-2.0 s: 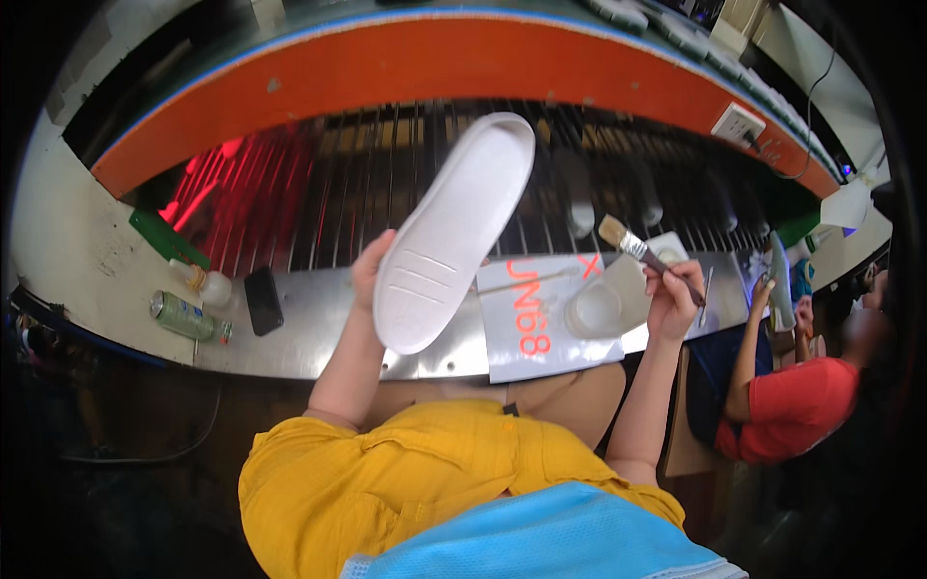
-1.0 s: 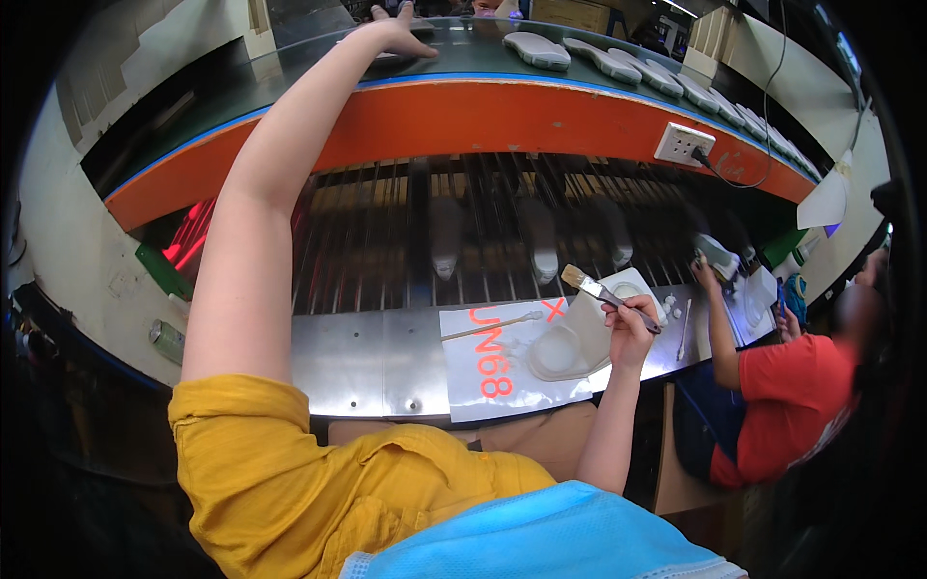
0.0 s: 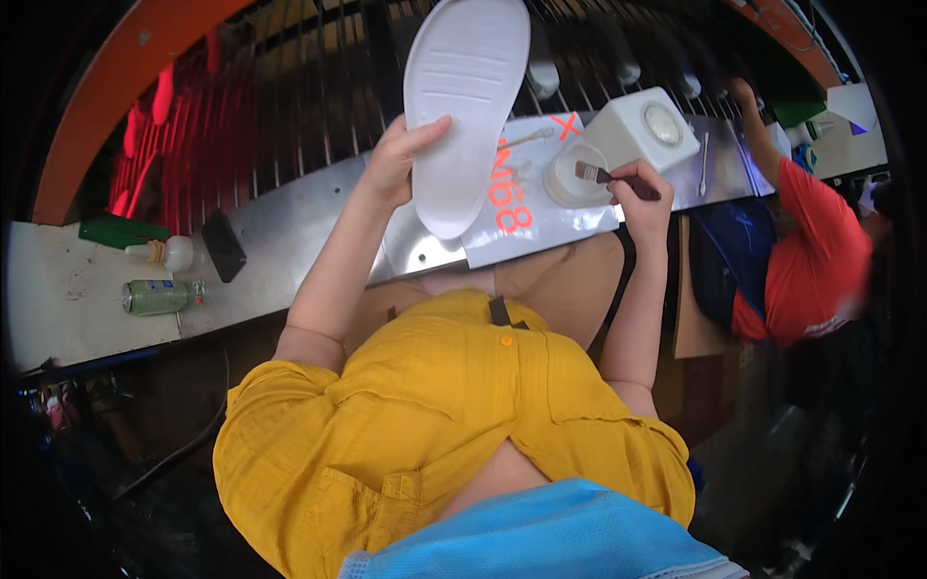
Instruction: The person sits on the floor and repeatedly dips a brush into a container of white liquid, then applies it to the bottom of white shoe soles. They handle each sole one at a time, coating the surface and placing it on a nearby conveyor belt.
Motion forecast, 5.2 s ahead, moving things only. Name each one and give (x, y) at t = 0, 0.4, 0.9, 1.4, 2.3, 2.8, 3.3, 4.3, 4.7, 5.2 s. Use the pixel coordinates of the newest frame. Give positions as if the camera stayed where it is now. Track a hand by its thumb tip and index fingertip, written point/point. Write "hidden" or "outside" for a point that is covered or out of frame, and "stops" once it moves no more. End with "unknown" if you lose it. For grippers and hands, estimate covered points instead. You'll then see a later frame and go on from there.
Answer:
brush with dark handle: (614, 179) (610, 184) (619, 188) (558, 165) (498, 191) (485, 186) (456, 239) (615, 185) (618, 197) (529, 195)
white shoe sole: (462, 110) (477, 184) (498, 197) (500, 195) (478, 178) (461, 158) (445, 137) (427, 156) (478, 180) (489, 186)
left hand: (453, 118)/(475, 107) (451, 154)/(489, 160) (474, 162)/(510, 170) (476, 158)/(517, 169) (444, 150)/(486, 152) (433, 128)/(486, 124) (401, 106)/(462, 99) (392, 147)/(436, 135) (455, 156)/(495, 162) (470, 160)/(510, 168)
right hand: (615, 183)/(613, 178) (609, 189)/(608, 184) (635, 207)/(624, 202) (569, 171)/(568, 165) (510, 199)/(503, 192) (494, 210)/(490, 202) (479, 255)/(471, 255) (609, 190)/(608, 185) (639, 212)/(626, 209) (544, 210)/(536, 204)

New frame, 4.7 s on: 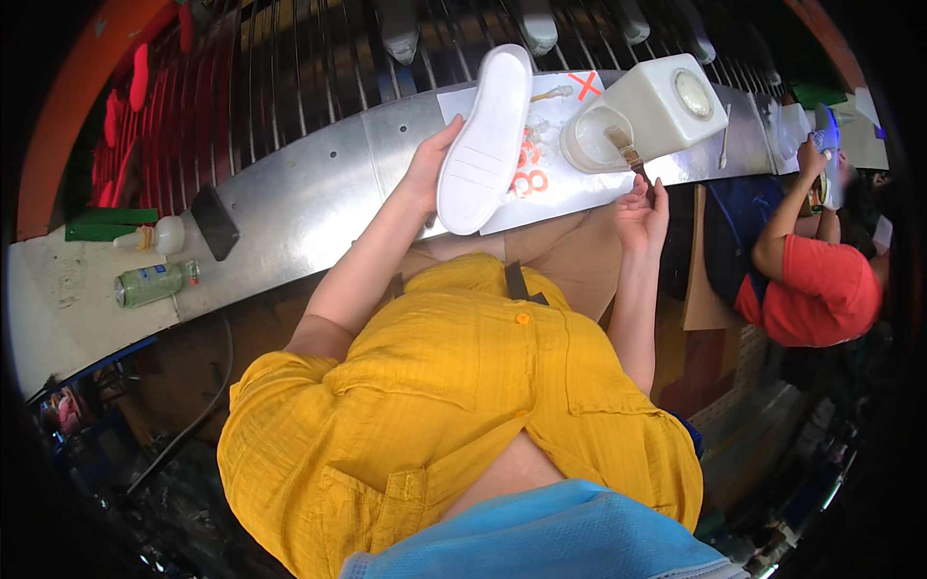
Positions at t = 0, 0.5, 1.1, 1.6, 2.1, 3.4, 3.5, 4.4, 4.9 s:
brush with dark handle: (636, 164) (546, 164) (561, 108) (471, 199) (484, 196) (536, 128) (544, 114) (687, 74) (687, 85)
white shoe sole: (485, 140) (498, 148) (490, 149) (474, 120) (465, 95) (468, 126) (462, 128) (411, 82) hidden
left hand: (460, 115)/(505, 121) (477, 120)/(522, 129) (465, 126)/(515, 129) (440, 109)/(492, 101) (412, 83)/(484, 76) (430, 104)/(480, 107) (424, 107)/(475, 109) (333, 80)/(422, 57) unknown
right hand: (657, 181)/(643, 177) (562, 181)/(553, 175) (565, 128)/(558, 120) (489, 218)/(475, 217) (495, 218)/(483, 220) (545, 145)/(539, 139) (559, 131)/(554, 127) (699, 102)/(702, 95) (700, 103)/(702, 98)

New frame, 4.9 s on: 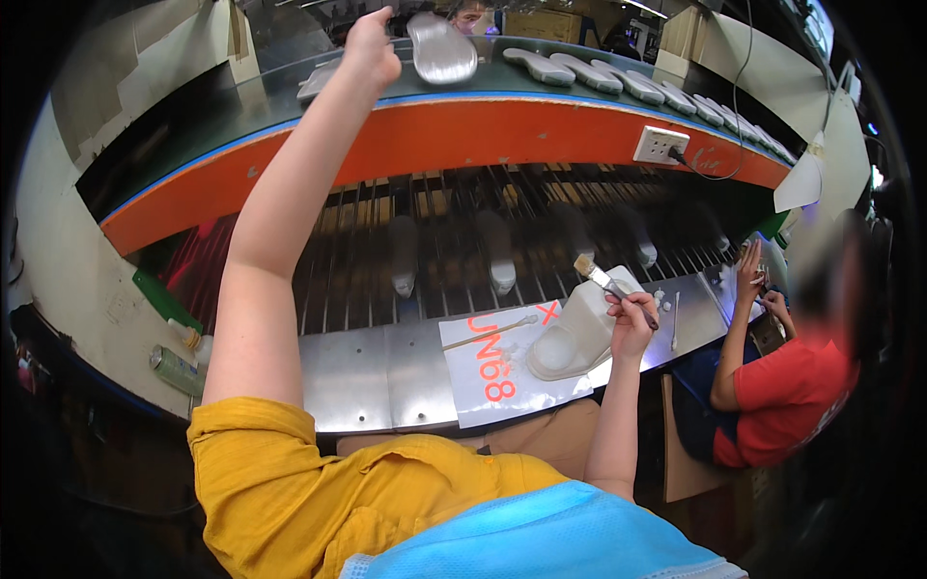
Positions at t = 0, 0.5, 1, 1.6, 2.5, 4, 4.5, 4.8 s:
brush with dark handle: (616, 291) (611, 296) (596, 328) (587, 358) (540, 323) (469, 365) (474, 390) (492, 397)
white shoe sole: (540, 67) (585, 72) (529, 254) (469, 353) (484, 364) (458, 333) (460, 321) (467, 318)
left hand: (392, 6)/(400, 18) (565, 67)/(542, 56) (482, 320)/(488, 288) (449, 366)/(491, 355) (464, 343)/(496, 354) (438, 314)/(476, 313) (435, 294)/(475, 299) (439, 295)/(470, 303)
right hand: (627, 301)/(628, 297) (624, 301)/(623, 297) (607, 327)/(607, 323) (587, 362)/(587, 357) (551, 326)/(550, 321) (475, 383)/(474, 376) (478, 401)/(474, 393) (513, 398)/(509, 389)

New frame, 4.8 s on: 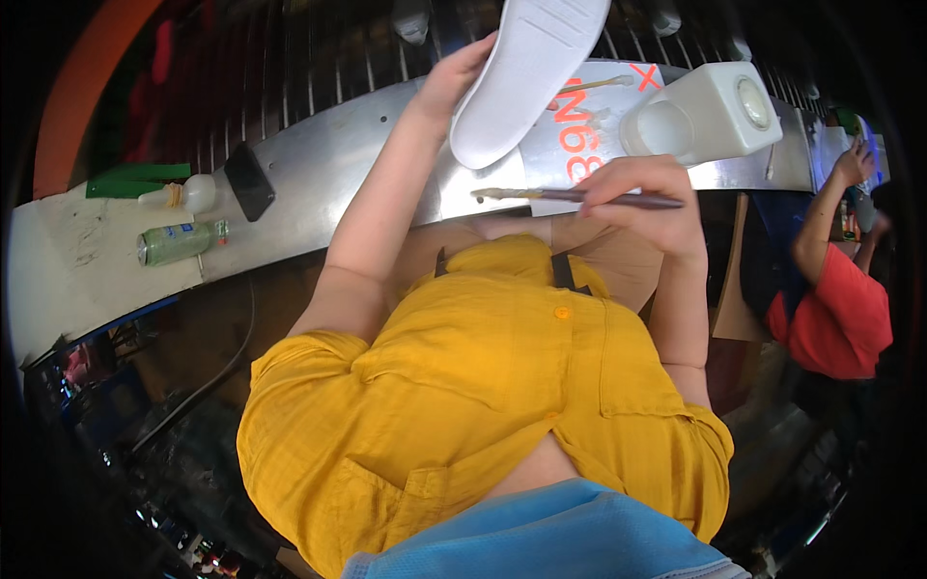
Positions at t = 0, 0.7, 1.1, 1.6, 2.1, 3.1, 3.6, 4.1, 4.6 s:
brush with dark handle: (577, 195) (703, 163) (684, 155) (648, 101) (586, 110) (539, 121) (495, 198) (504, 186) (621, 83)
white shoe sole: (527, 67) (489, 88) (538, 126) (547, 141) (542, 128) (523, 82) (517, 75) (541, 81) (525, 99)
left hand: (484, 34)/(531, 47) (455, 67)/(507, 60) (514, 91)/(561, 99) (516, 103)/(566, 111) (502, 93)/(561, 99) (457, 55)/(533, 52) (446, 48)/(523, 39) (464, 44)/(534, 53) (477, 62)/(532, 69)
right hand: (608, 202)/(604, 188) (703, 175)/(706, 168) (704, 175)/(694, 167) (652, 122)/(647, 108) (603, 139)/(595, 128) (546, 164)/(533, 154) (527, 204)/(515, 202) (542, 219)/(524, 215) (633, 110)/(632, 102)

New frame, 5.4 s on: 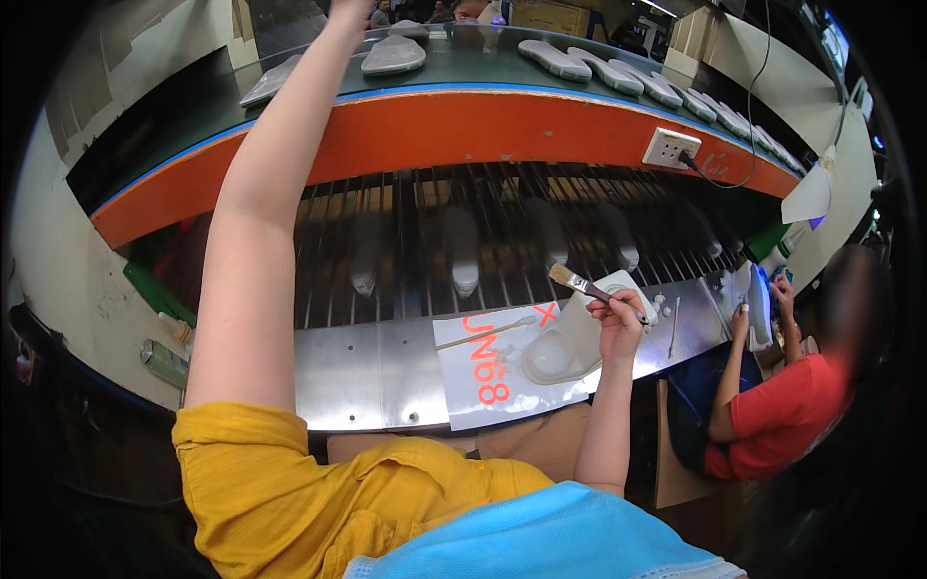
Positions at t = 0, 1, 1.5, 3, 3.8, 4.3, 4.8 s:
brush with dark handle: (597, 294) (579, 335) (573, 363) (522, 348) (504, 347) (454, 392) (462, 395)
white shoe sole: (555, 59) (501, 305) (459, 361) (481, 363) (466, 353) (456, 332) (454, 327)
left hand: outside (480, 309)/(479, 271) (444, 338)/(458, 338) (453, 335)/(493, 345) (440, 326)/(480, 337) (426, 307)/(471, 309) (421, 294)/(464, 304)
right hand: (615, 301)/(615, 297) (577, 334)/(580, 327) (572, 362)/(572, 358) (526, 354)/(528, 349) (502, 367)/(496, 359) (464, 405)/(459, 401) (472, 410)/(468, 408)

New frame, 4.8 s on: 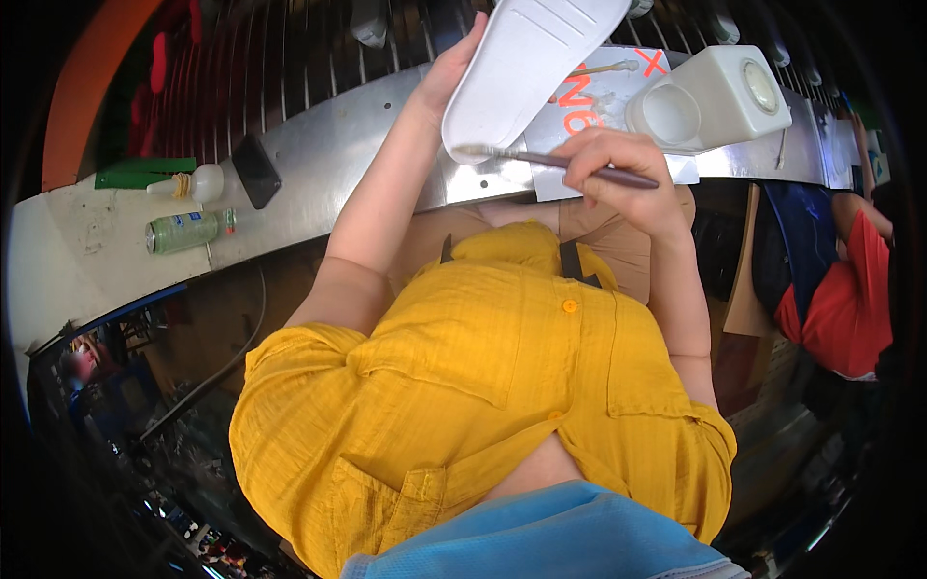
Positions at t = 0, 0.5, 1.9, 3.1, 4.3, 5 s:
brush with dark handle: (553, 161) (711, 131) (658, 70) (591, 115) (540, 182) (753, 81)
white shoe sole: (524, 61) (469, 60) (558, 119) (530, 79) (528, 76) hidden
left hand: (470, 17)/(538, 29) (436, 48)/(474, 43) (539, 88)/(584, 97) (492, 59)/(557, 58) (489, 52)/(531, 62) unknown
right hand: (567, 185)/(564, 182) (711, 136)/(710, 132) (665, 93)/(662, 85) (584, 161)/(579, 153) (568, 201)/(559, 197) (765, 97)/(770, 95)

